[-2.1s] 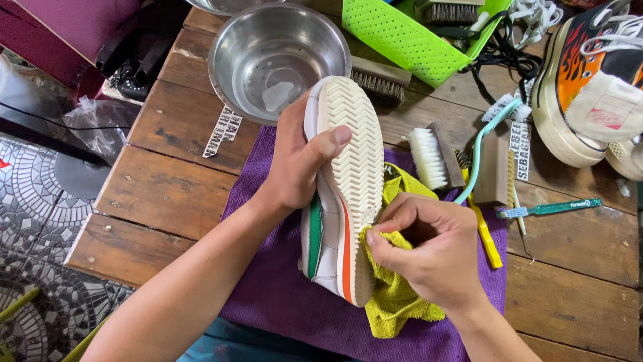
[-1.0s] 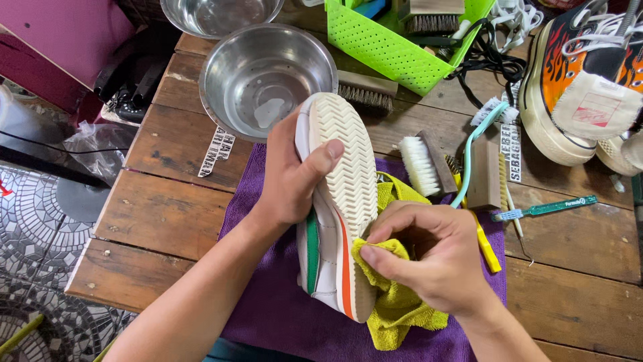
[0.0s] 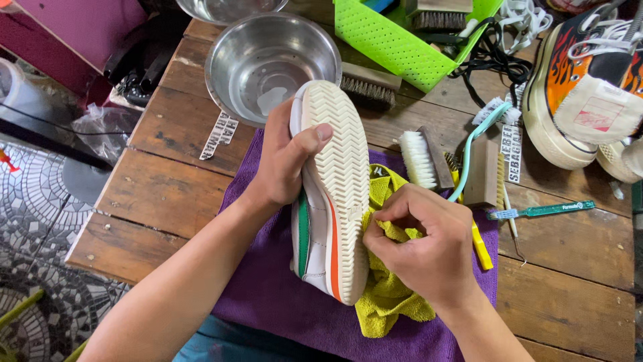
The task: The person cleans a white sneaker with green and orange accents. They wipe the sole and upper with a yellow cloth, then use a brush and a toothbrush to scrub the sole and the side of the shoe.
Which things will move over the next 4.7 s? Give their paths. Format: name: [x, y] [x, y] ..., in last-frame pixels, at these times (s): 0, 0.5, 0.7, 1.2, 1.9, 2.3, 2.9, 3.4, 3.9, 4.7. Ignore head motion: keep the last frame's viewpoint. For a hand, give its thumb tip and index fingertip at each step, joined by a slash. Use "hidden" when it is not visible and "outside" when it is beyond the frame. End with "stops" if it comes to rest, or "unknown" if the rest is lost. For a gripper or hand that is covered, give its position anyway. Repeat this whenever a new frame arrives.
white sneaker with green and orange accents: [332, 192] [282, 137] [283, 140] [289, 139] [331, 202] [330, 203] [336, 205] stops
yellow cloth: [390, 265] [380, 251] [378, 250] [382, 255] [381, 226] [379, 250] [386, 222] [388, 220] [388, 216] [378, 256]
left hand: [327, 130]/[330, 125] [255, 107]/[261, 61] [262, 112]/[267, 68] [253, 84]/[261, 90] [351, 124]/[344, 135] [352, 124]/[352, 136] [354, 123]/[349, 141] [352, 122]/[340, 141] [358, 125]/[352, 145] [356, 124]/[351, 145]
right hand: [374, 216]/[389, 228] [359, 228]/[374, 228] [345, 228]/[356, 232] [366, 201]/[375, 202] [333, 279]/[348, 276] [348, 235]/[356, 238] [333, 276]/[335, 276] [334, 268]/[339, 272] [335, 266]/[336, 265] [347, 239]/[348, 244]

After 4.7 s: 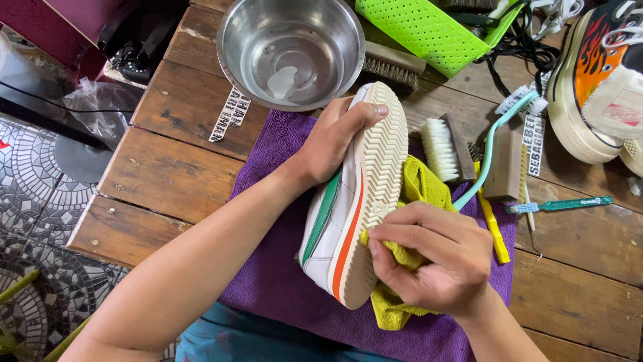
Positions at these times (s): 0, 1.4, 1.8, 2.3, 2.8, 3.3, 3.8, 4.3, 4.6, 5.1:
white sneaker with green and orange accents: [359, 197] [186, 135] [166, 132] [171, 135] [176, 136] [306, 168] [356, 202] stops
yellow cloth: [409, 251] [368, 166] [355, 161] [359, 158] [361, 167] [459, 267] [414, 280] [402, 272] stops
left hand: [384, 109]/[375, 132] [117, 12]/outside [94, 8]/outside [100, 9]/outside [110, 9]/outside [273, 39]/[355, 43] [368, 105]/[368, 126] [378, 105]/[374, 128] [379, 105]/[374, 130] [380, 108]/[367, 128]
right hand: [375, 233]/[375, 238] [344, 71]/[321, 47] [315, 76]/[304, 69] [328, 69]/[315, 59] [338, 74]/[337, 70] [476, 238]/[469, 230] [421, 280]/[414, 264] [378, 258]/[364, 257] [370, 258]/[373, 237] [364, 247]/[365, 240]

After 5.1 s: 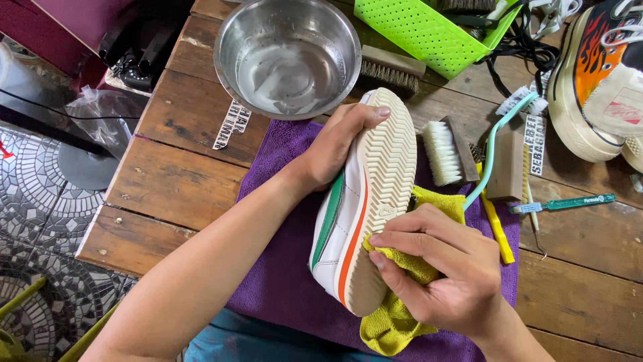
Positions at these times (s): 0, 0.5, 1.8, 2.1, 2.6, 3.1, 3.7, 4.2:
yellow cloth: [407, 271] [403, 276] [400, 278] [403, 277] [397, 279] [433, 284] [416, 291] [416, 291]
wooden brush with white bristles: [449, 151] [449, 151] [449, 151] [449, 151] [449, 151] [449, 151] [452, 150] [532, 131]
left hand: [386, 113]/[373, 132] [387, 111]/[379, 134] [388, 113]/[380, 140] [386, 114]/[383, 140] [391, 116]/[385, 140] [367, 107]/[379, 124] [376, 107]/[382, 136] [380, 113]/[393, 123]
right hand: [375, 250]/[375, 243] [380, 245]/[375, 238] [374, 245]/[375, 251] [373, 257]/[376, 258] [374, 258]/[377, 259] [449, 218]/[444, 210] [468, 195]/[469, 98] [498, 175]/[596, 95]

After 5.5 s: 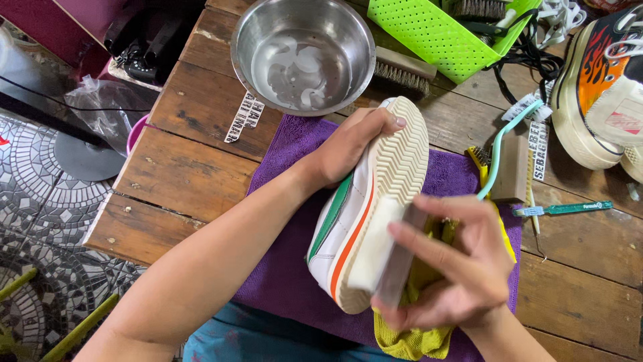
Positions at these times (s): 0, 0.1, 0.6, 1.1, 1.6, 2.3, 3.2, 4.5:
wooden brush with white bristles: [387, 251] [408, 221] [401, 229] [385, 267] [391, 276] [416, 192] [412, 212] [409, 222]
left hand: [403, 122]/[401, 143] [401, 119]/[392, 142] [392, 125]/[392, 140] [406, 125]/[386, 146] [412, 130]/[385, 141] [412, 134]/[386, 143] [407, 121]/[382, 144] [413, 127]/[379, 141]
right hand: [376, 298]/[397, 225] [385, 262]/[419, 193] [383, 264]/[410, 205] [382, 323]/[383, 247] [395, 339]/[383, 264] [401, 235]/[419, 177] [396, 249]/[416, 196] [389, 264]/[408, 212]

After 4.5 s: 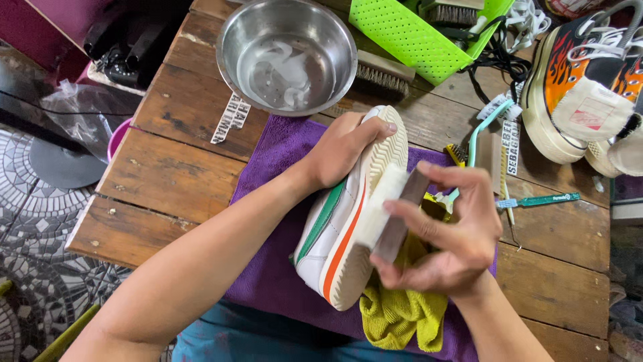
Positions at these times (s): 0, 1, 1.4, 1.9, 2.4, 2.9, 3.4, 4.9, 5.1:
yellow cloth: [407, 292] [407, 292] [407, 292] [407, 292] [407, 292] [407, 292] [407, 292] [399, 270] [398, 273]
wooden brush with white bristles: [391, 212] [372, 264] [377, 244] [372, 258] [387, 210] [364, 277] [444, 145] [420, 128] [420, 128]
left hand: [394, 124]/[363, 137] [394, 125]/[362, 140] [396, 126]/[365, 140] [395, 126]/[363, 139] [392, 126]/[365, 143] [391, 124]/[362, 139] [364, 131]/[377, 129] [401, 129]/[368, 144] [402, 129]/[370, 142]
right hand: [374, 254]/[390, 204] [367, 318]/[367, 260] [371, 290]/[376, 243] [364, 313]/[368, 251] [371, 246]/[390, 201] [364, 336]/[358, 275] [435, 162]/[464, 123] [389, 212]/[392, 205] [403, 208]/[389, 205]

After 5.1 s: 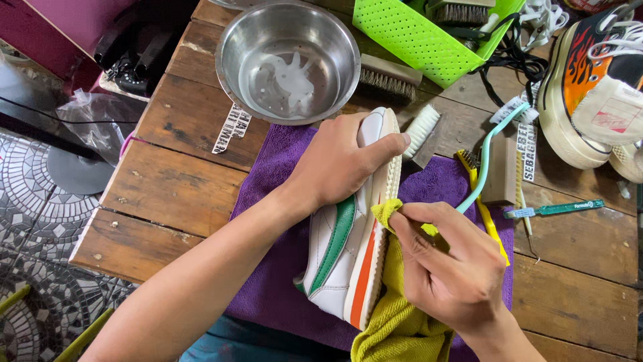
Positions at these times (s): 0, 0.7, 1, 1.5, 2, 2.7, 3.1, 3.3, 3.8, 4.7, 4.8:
white sneaker with green and orange accents: [352, 223] [353, 221] [361, 211] stops
yellow cloth: [399, 300] [405, 309] [415, 280] [398, 306] [398, 330] [385, 313] [383, 326] [385, 322] [381, 320] [375, 307] [374, 308]
left hand: [406, 137]/[372, 150] [406, 138]/[372, 154] [394, 119]/[371, 138] [394, 123]/[369, 143] [392, 123]/[367, 142] [387, 118]/[377, 140] [395, 124]/[377, 150] [401, 128]/[376, 146] [403, 132]/[381, 151] [371, 131]/[382, 128] [378, 125]/[381, 146]
right hand: [408, 222]/[392, 219] [396, 271]/[376, 278] [427, 214]/[420, 204] [400, 252]/[380, 248] [390, 321]/[366, 315] outside/[362, 274] [361, 296]/[352, 285] [346, 335]/[345, 289] [345, 286]/[364, 263] [344, 300]/[353, 293] [341, 305]/[348, 297]

